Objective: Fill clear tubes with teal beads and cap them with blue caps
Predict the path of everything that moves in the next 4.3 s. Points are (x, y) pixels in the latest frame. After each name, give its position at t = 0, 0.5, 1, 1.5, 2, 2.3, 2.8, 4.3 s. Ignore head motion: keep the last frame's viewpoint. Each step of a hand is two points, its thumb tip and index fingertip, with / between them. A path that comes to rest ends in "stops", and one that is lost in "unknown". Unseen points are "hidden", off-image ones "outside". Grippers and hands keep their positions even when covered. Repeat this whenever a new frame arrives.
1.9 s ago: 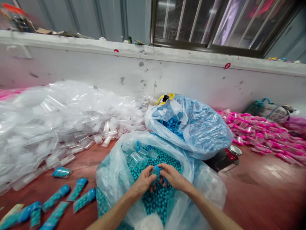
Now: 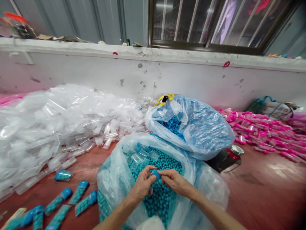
clear plastic tube: (153, 180) (154, 176) (155, 180) (158, 180) (157, 182) (155, 181) (87, 184) (89, 184)
blue tube cap: (155, 174) (157, 170) (155, 174) (157, 171) (156, 174) (154, 173) (94, 179) (95, 187)
left hand: (159, 174)/(157, 170) (159, 176)/(156, 168) (161, 176)/(160, 170) (159, 176)/(157, 164) (160, 177)/(160, 173) (157, 178)/(159, 173) (126, 167)/(126, 160) (150, 156)/(153, 149)
right hand: (161, 176)/(160, 184) (157, 177)/(155, 165) (153, 196)/(154, 167) (153, 191)/(156, 164) (153, 196)/(153, 171) (150, 200)/(152, 168) (166, 168)/(163, 162) unknown

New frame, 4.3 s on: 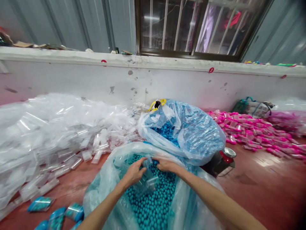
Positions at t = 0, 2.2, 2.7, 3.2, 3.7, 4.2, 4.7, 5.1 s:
clear plastic tube: (147, 163) hidden (163, 191) (161, 193) (160, 193) (161, 191) (159, 197) (158, 196)
blue tube cap: hidden hidden (165, 179) (168, 181) (161, 183) (163, 179) (160, 186) (159, 186)

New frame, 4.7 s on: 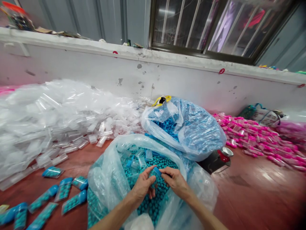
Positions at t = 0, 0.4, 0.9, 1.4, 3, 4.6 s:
clear plastic tube: (154, 180) (153, 179) (152, 182) (150, 183) (90, 169) (75, 161)
blue tube cap: (156, 171) (155, 171) (154, 173) (151, 174) (97, 163) (67, 165)
left hand: (158, 174)/(155, 166) (157, 174)/(156, 168) (157, 175)/(156, 168) (155, 176)/(154, 172) (99, 162)/(98, 154) (150, 178)/(150, 178)
right hand: (161, 173)/(157, 174) (161, 175)/(158, 180) (160, 176)/(155, 176) (160, 176)/(157, 166) (166, 190)/(166, 192) (156, 171)/(156, 170)

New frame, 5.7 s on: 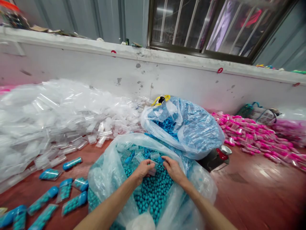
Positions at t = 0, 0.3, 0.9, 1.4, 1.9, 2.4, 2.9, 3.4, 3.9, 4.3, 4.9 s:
clear plastic tube: hidden (156, 167) (154, 169) (153, 171) (154, 171) (152, 173) (153, 174) (151, 176) stops
blue tube cap: hidden hidden hidden hidden (157, 163) (155, 164) (155, 166) (152, 169) stops
right hand: (164, 162)/(160, 158) (166, 162)/(162, 158) (171, 164)/(166, 161) (165, 165)/(160, 163) (162, 166)/(157, 160) (159, 166)/(154, 162) (158, 167)/(154, 172) (157, 173)/(154, 178) (155, 172)/(151, 160) (147, 190)/(152, 158) (149, 193)/(152, 163)

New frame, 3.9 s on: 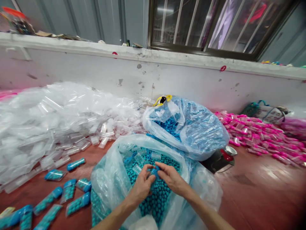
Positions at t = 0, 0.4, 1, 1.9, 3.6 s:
clear plastic tube: (153, 178) (153, 178) (154, 180) hidden (82, 157)
blue tube cap: (155, 171) (154, 170) (153, 170) hidden (89, 157)
right hand: (157, 173)/(153, 161) (149, 192)/(154, 159) (151, 195)/(154, 164) (152, 183)/(148, 177) (166, 167)/(166, 169)

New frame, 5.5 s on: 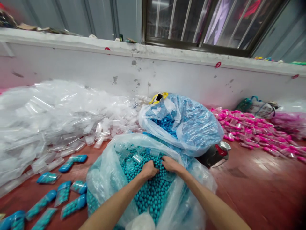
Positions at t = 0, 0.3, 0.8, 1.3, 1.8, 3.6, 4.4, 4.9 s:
clear plastic tube: (156, 167) (155, 167) (152, 171) (151, 173) (149, 175) hidden (83, 164) (83, 164)
blue tube cap: hidden (159, 160) (155, 164) (152, 165) (151, 167) hidden (76, 170) (76, 170)
left hand: (159, 172)/(157, 168) (158, 170)/(156, 167) (155, 168)/(153, 165) (155, 168)/(155, 167) (153, 170)/(152, 162) (83, 168)/(86, 160) (159, 188)/(165, 186) (145, 180)/(150, 177)
right hand: (164, 162)/(161, 164) (163, 164)/(158, 163) (160, 164)/(153, 164) (157, 166)/(151, 164) (155, 169)/(154, 178) (151, 156)/(145, 153) (162, 167)/(155, 163) (159, 169)/(158, 169)

